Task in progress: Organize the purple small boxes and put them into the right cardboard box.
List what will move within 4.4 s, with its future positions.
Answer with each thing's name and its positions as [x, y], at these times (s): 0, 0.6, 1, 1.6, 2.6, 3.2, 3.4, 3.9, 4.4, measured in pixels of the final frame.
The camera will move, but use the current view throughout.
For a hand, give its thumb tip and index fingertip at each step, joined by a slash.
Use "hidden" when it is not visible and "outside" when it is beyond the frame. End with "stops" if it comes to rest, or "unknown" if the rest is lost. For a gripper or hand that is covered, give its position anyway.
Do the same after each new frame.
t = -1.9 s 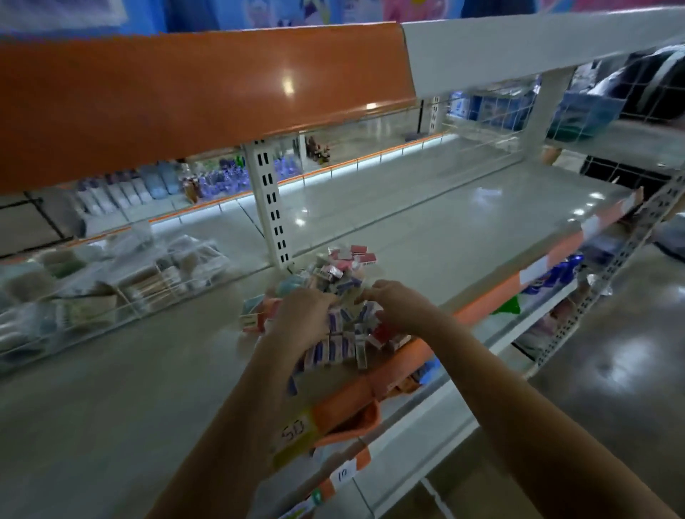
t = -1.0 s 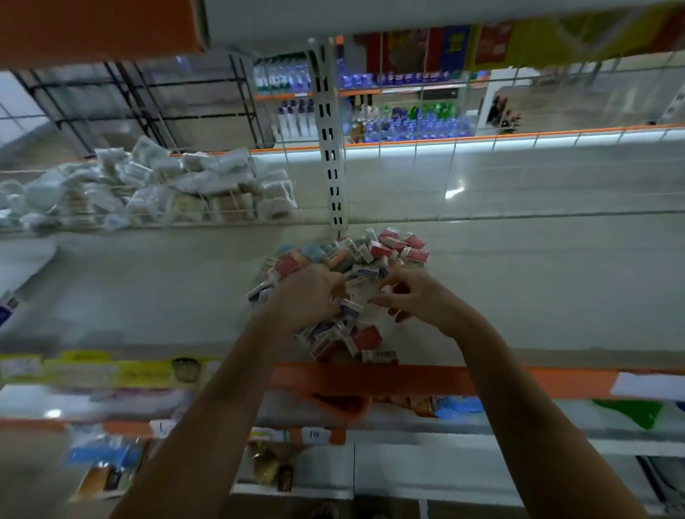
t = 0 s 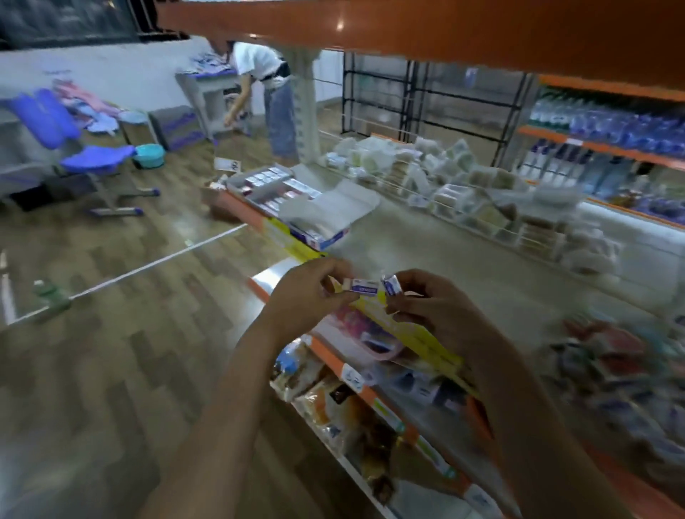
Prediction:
small purple and white box: [364, 288] [276, 225] [283, 195] [299, 188] [320, 227] hidden hidden hidden hidden
small purple and white box: [392, 286] [296, 226] [311, 216] hidden hidden hidden hidden hidden hidden
left hand: [357, 296]/[353, 283] [271, 231]/[265, 225] [277, 201]/[275, 193] [294, 189]/[298, 182] [322, 220]/[328, 220] [318, 221]/[326, 228] [325, 217]/[327, 224] [397, 247]/[415, 239] [534, 411]/[561, 390]
right hand: [387, 303]/[384, 287] [301, 235]/[297, 225] [314, 216]/[312, 212] [307, 217]/[307, 217] [350, 219]/[361, 218] [351, 220]/[358, 220] [355, 213]/[360, 217] [411, 264]/[437, 254] [573, 471]/[618, 457]

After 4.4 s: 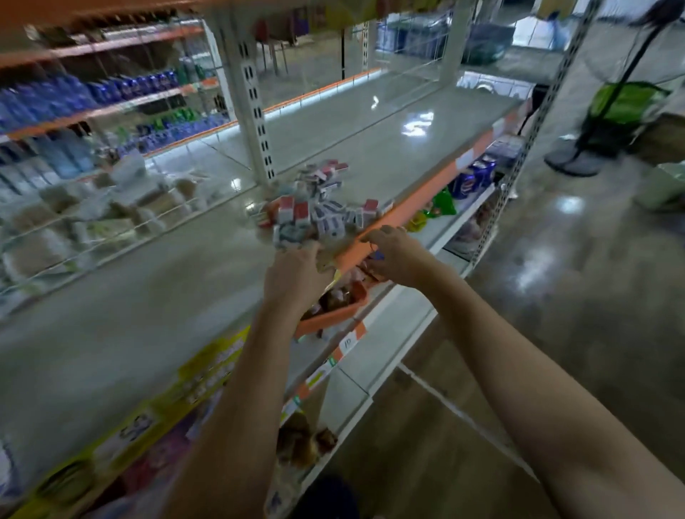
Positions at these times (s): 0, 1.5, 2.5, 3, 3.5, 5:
small purple and white box: hidden [315, 239] outside hidden outside outside
small red and white box: hidden [344, 220] outside outside outside hidden
left hand: [334, 266]/[319, 246] [319, 247]/[307, 237] outside unknown
right hand: [367, 259]/[359, 236] [346, 217]/[331, 210] outside outside outside outside/[16, 425]

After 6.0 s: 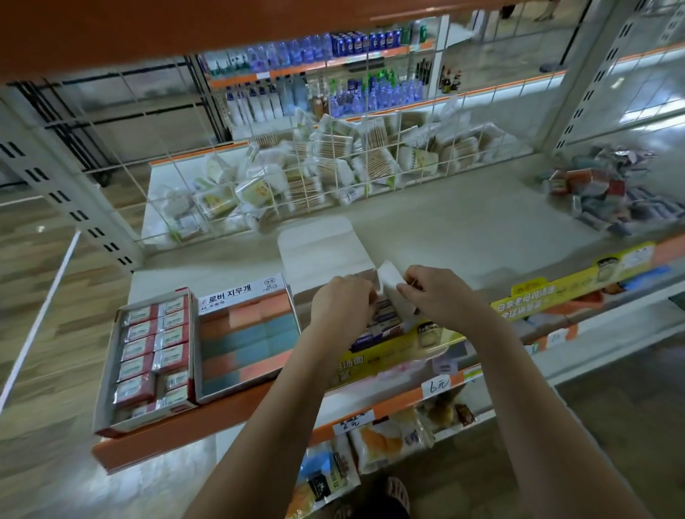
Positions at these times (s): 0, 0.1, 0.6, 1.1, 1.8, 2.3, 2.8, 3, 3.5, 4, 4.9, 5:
small red and white box: hidden hidden hidden outside outside outside outside [673, 189] [567, 321] [401, 457] [114, 380] [91, 376]
small red and white box: hidden hidden hidden hidden hidden outside outside outside [624, 313] [477, 423] [170, 344] [158, 353]
left hand: [374, 293]/[372, 290] [374, 294]/[371, 296] [456, 237]/[448, 232] [663, 250]/[643, 212] outside outside/[674, 187] outside [669, 187]/outside [593, 331]/[583, 354] [413, 483]/[403, 451] [116, 393]/[112, 375] [90, 382]/[89, 369]
right hand: [398, 282]/[411, 294] [399, 283]/[412, 296] [481, 255]/[479, 252] [684, 260]/[679, 239] outside outside outside outside [615, 307]/[628, 305] [474, 409]/[466, 409] [177, 357]/[147, 333] [156, 362]/[133, 341]

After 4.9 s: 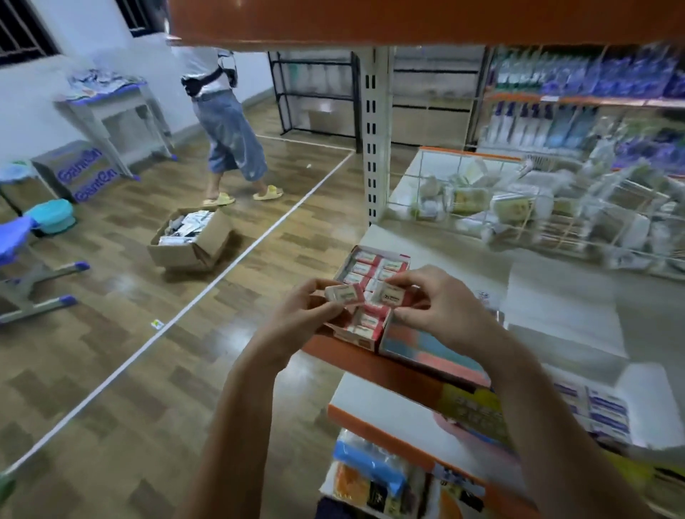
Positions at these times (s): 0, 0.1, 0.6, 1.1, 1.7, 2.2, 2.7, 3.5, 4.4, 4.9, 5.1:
small red and white box: [344, 293] [333, 281] [337, 276] [355, 315] [344, 317] [351, 319] [363, 328] hidden hidden hidden hidden
small red and white box: [392, 294] [379, 294] [365, 312] hidden hidden hidden hidden hidden hidden hidden hidden
left hand: [343, 303]/[346, 289] [333, 284]/[336, 275] [334, 285]/[343, 269] [350, 321]/[366, 304] [350, 320]/[358, 303] [346, 312]/[354, 304] [358, 320]/[371, 307] [452, 307]/[460, 298] outside outside outside
right hand: [391, 307]/[381, 275] [375, 300]/[368, 274] [367, 311]/[367, 294] [375, 307]/[383, 284] [380, 309]/[390, 287] [383, 310]/[391, 292] [383, 310]/[391, 292] [453, 316]/[460, 292] outside outside outside

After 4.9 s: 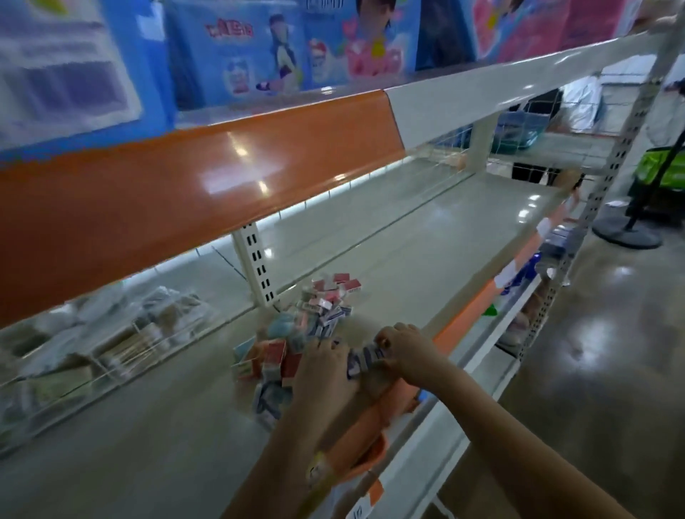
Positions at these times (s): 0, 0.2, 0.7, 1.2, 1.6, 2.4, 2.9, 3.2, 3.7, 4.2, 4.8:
small purple and white box: hidden hidden [338, 368] outside hidden hidden outside outside hidden hidden hidden
small purple and white box: hidden [386, 348] [376, 343] outside hidden outside hidden hidden hidden hidden hidden
left hand: [358, 365]/[348, 345] [363, 363]/[347, 339] [335, 373]/[324, 359] outside unknown
right hand: [372, 355]/[376, 340] [381, 353]/[373, 337] [371, 350]/[354, 339] outside unknown

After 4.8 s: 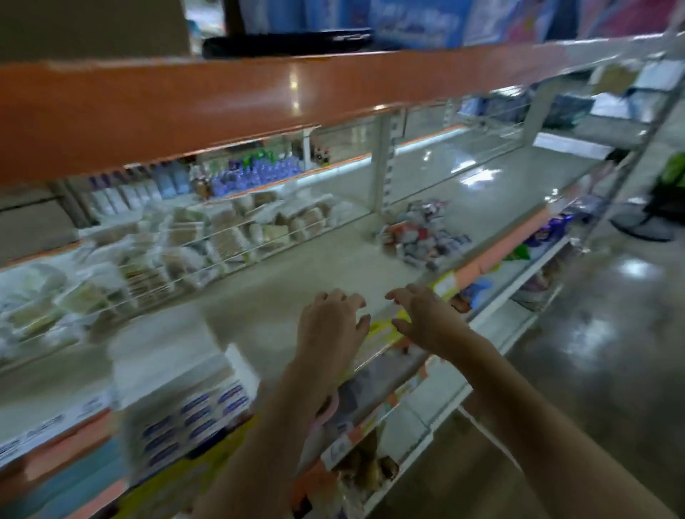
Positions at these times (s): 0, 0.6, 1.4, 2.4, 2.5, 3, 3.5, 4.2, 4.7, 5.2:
small purple and white box: hidden hidden hidden [352, 364] [320, 400] [176, 422] [163, 377] [190, 391] [203, 382] [203, 382]
small purple and white box: hidden hidden [464, 235] [363, 334] [334, 360] [202, 379] [208, 386] hidden hidden hidden
left hand: [369, 309]/[363, 296] [456, 248]/[455, 234] [441, 242]/[441, 225] [358, 370]/[339, 359] [324, 402]/[300, 390] [179, 422]/[163, 406] [162, 372]/[153, 359] [177, 379]/[182, 370] [186, 378]/[196, 359] [204, 375]/[201, 358]
right hand: [389, 314]/[383, 288] [487, 255]/[480, 238] [462, 233]/[461, 232] [365, 343]/[359, 333] [337, 372]/[335, 358] [205, 377]/[196, 370] [198, 379]/[195, 376] [208, 374]/[212, 373] [225, 350]/[224, 338] [228, 353]/[226, 344]

